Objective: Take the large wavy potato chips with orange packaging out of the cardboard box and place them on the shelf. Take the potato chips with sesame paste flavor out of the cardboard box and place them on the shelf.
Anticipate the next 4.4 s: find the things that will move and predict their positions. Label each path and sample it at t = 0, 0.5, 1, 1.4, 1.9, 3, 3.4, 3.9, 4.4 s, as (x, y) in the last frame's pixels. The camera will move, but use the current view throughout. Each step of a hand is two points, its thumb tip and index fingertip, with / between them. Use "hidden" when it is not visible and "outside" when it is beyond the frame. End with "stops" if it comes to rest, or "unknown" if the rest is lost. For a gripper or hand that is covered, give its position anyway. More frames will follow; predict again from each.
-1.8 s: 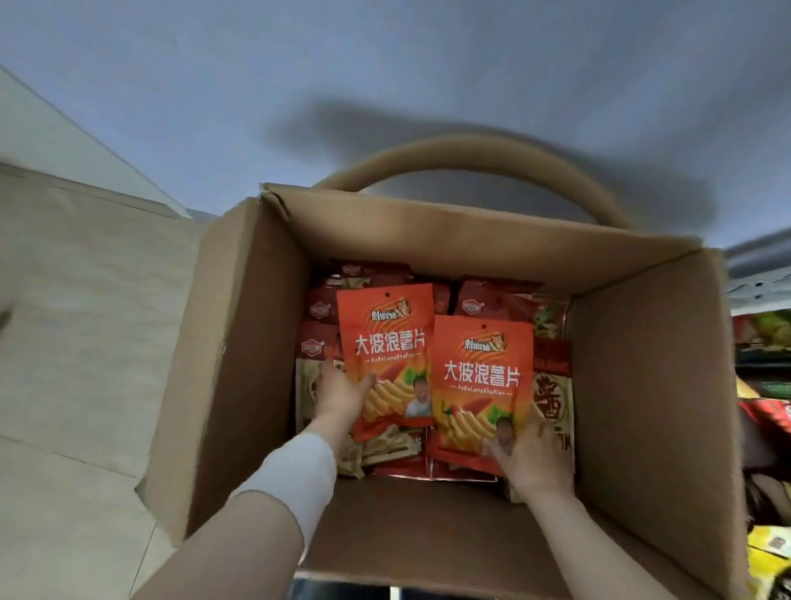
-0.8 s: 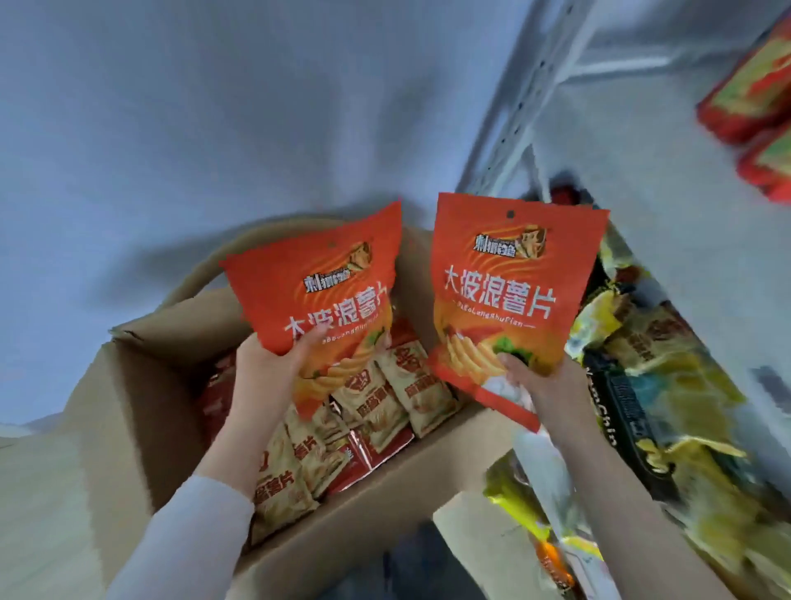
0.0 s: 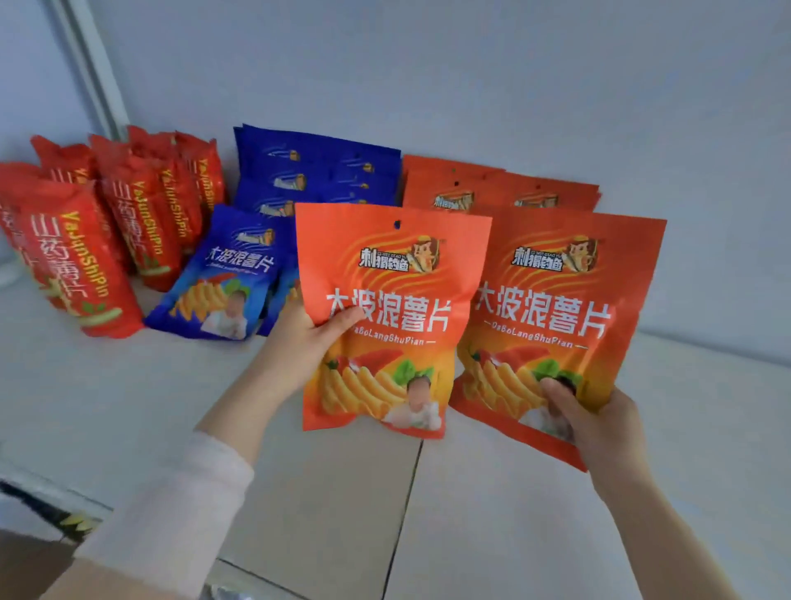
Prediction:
orange wavy potato chip bag: (389, 319) (442, 245) (448, 246) (458, 262) stops
orange wavy potato chip bag: (546, 328) (528, 254) (523, 260) (535, 266) stops
left hand: (360, 310)/(360, 288) (427, 231)/(418, 227) (432, 226)/(407, 217) (438, 240)/(437, 208) (471, 289)/(455, 255) outside outside outside outside
right hand: (540, 376)/(552, 377) (523, 283)/(532, 282) (524, 285)/(553, 280) (527, 285)/(552, 265) (506, 322)/(522, 288) outside outside outside outside

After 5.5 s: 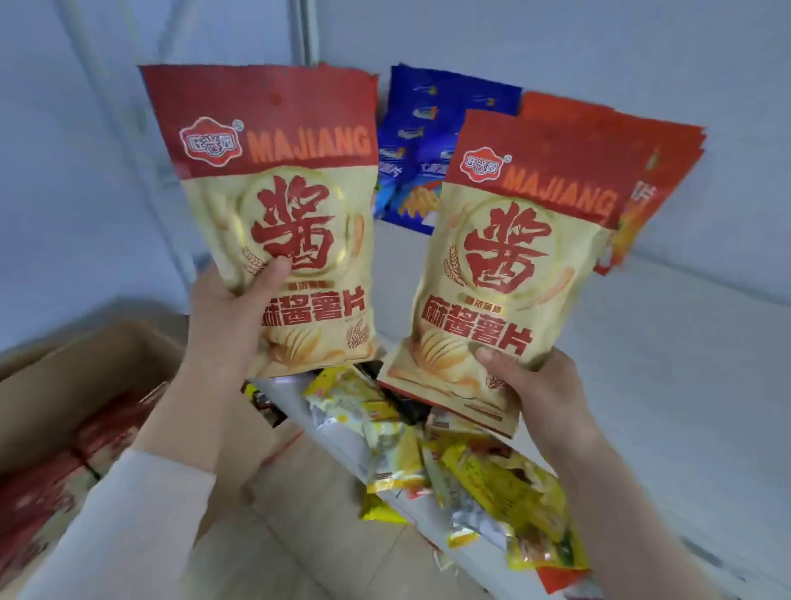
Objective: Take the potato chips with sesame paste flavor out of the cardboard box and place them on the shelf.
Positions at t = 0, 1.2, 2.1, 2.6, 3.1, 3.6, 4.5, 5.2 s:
red and cream sesame chip bag: (287, 223) (727, 198) (721, 202) (715, 210) stops
red and cream sesame chip bag: (501, 272) outside outside stops
red and cream sesame chip bag: hidden hidden hidden hidden hidden hidden (62, 562) (85, 529)
red and cream sesame chip bag: (203, 428) (203, 428) (203, 428) (203, 428) (203, 428) (203, 428) (200, 431) (179, 449)
left hand: (284, 254)/(272, 236) (709, 211)/(686, 202) (695, 226)/(648, 227) (690, 308)/(688, 272) (401, 329)/(399, 295) outside (58, 550)/(9, 599) (76, 528)/(71, 534)
right hand: (471, 353)/(475, 345) (776, 273)/(777, 271) (772, 296)/outside (731, 336)/(758, 308) (463, 323)/(470, 285) (106, 424)/(106, 397) (197, 449)/(220, 428) (182, 473)/(206, 462)

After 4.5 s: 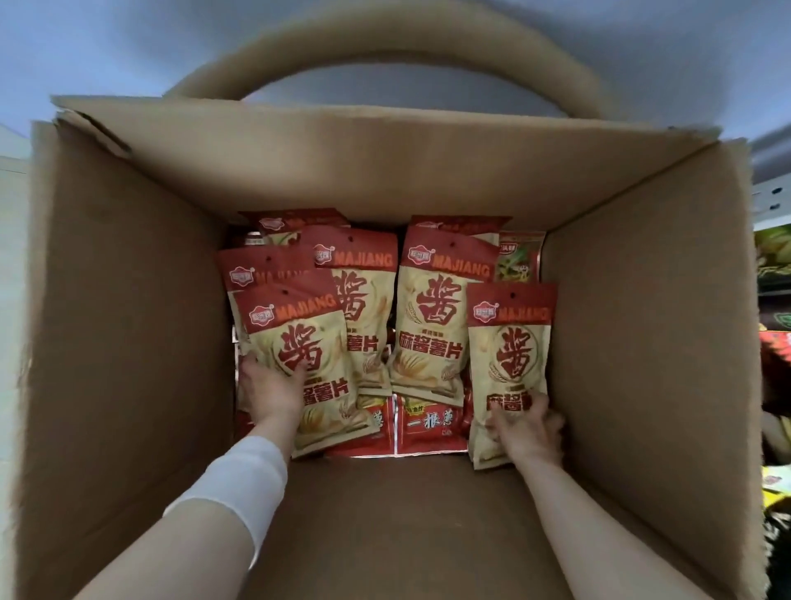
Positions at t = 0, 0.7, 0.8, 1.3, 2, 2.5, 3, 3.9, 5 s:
red and cream sesame chip bag: (305, 359) (340, 369) (342, 367) (301, 335) hidden hidden hidden hidden hidden
red and cream sesame chip bag: (509, 369) (475, 369) (472, 367) (476, 342) hidden hidden hidden hidden hidden
left hand: (309, 359)/(255, 354) (335, 376)/(327, 364) (339, 376)/(330, 363) (294, 353)/(295, 337) unknown
right hand: (491, 402)/(530, 392) (457, 425)/(481, 419) (452, 417)/(474, 411) (466, 401)/(485, 381) unknown

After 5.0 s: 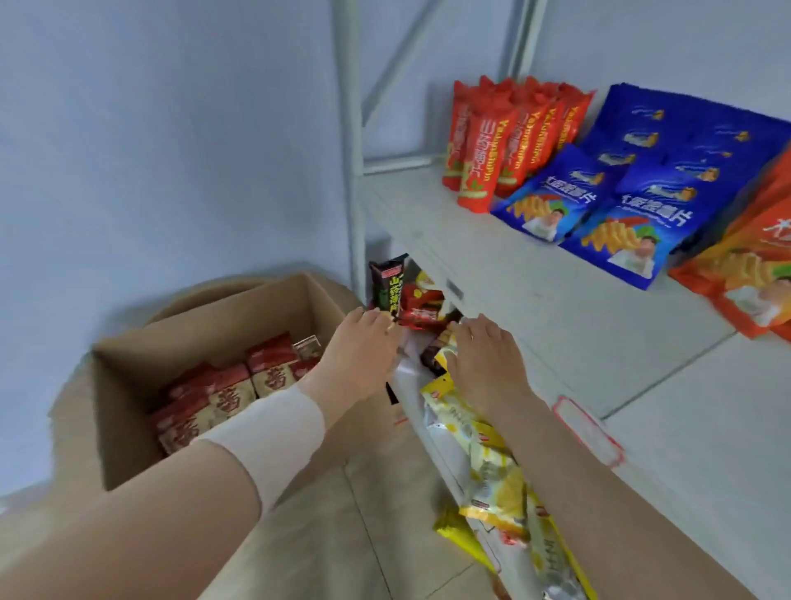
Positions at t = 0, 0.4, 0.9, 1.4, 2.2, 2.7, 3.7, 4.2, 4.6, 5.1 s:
red and cream sesame chip bag: (141, 351) (141, 351) (141, 351) (174, 393) (141, 305) (272, 222) outside outside outside outside
red and cream sesame chip bag: (274, 369) (274, 369) (274, 369) (272, 383) (281, 336) (461, 330) outside outside outside outside
left hand: (396, 345)/(401, 323) (165, 390)/(170, 369) (189, 423)/(173, 421) (198, 445)/(156, 455) (177, 341)/(164, 335) (285, 253)/(300, 246) outside outside outside outside
right hand: (449, 350)/(455, 325) (244, 361)/(248, 346) (267, 394)/(278, 387) (270, 406)/(297, 386) (264, 352)/(274, 351) (415, 362)/(421, 360) outside outside outside outside

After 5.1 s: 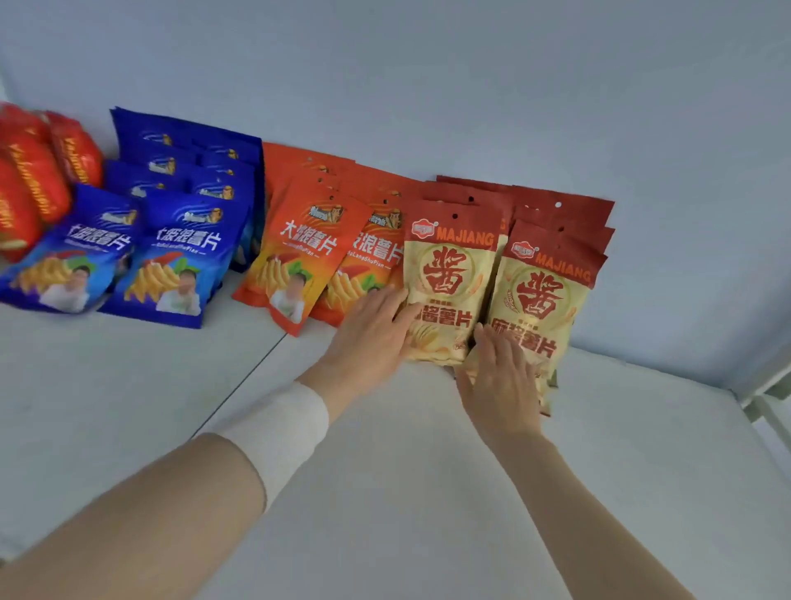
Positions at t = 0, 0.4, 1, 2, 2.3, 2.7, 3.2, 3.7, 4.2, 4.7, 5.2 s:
red and cream sesame chip bag: hidden hidden hidden outside outside outside outside outside outside (376, 331) (443, 290)
red and cream sesame chip bag: outside outside outside outside outside outside outside outside (83, 580) (521, 387) (514, 342)
left hand: (408, 333)/(414, 296) (10, 474)/(34, 417) outside outside outside outside outside outside outside (383, 344)/(380, 331) (448, 303)/(421, 280)
right hand: (459, 362)/(483, 322) (98, 479)/(116, 408) outside outside outside outside outside outside (146, 597)/(177, 589) (494, 420)/(507, 419) (502, 379)/(512, 374)

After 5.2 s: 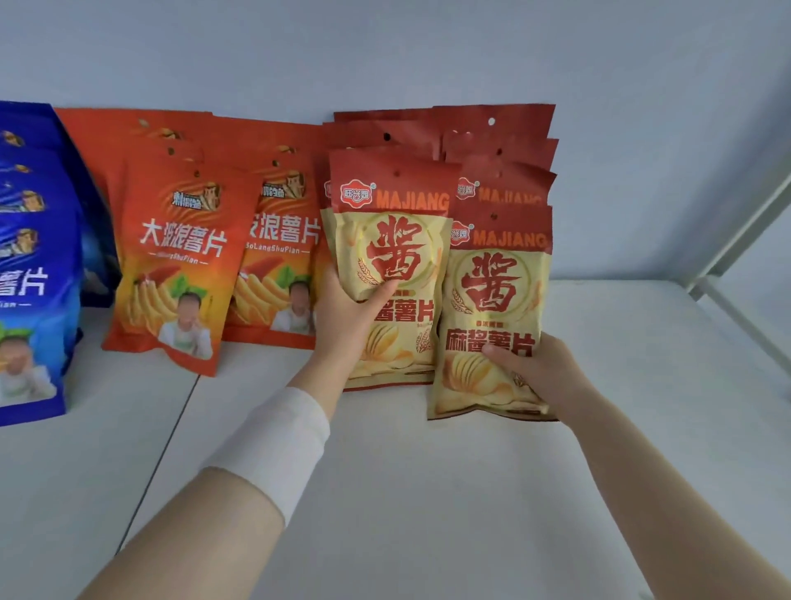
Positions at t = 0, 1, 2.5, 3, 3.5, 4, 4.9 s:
red and cream sesame chip bag: (389, 266) (378, 333) stops
red and cream sesame chip bag: (492, 309) (502, 377) hidden hidden hidden hidden hidden
red and cream sesame chip bag: hidden hidden outside outside hidden hidden (339, 383)
red and cream sesame chip bag: hidden hidden outside outside outside outside (525, 360)
left hand: (397, 276)/(356, 254) outside outside outside unknown
right hand: (480, 346)/(489, 335) (118, 588)/(114, 484) outside outside outside unknown

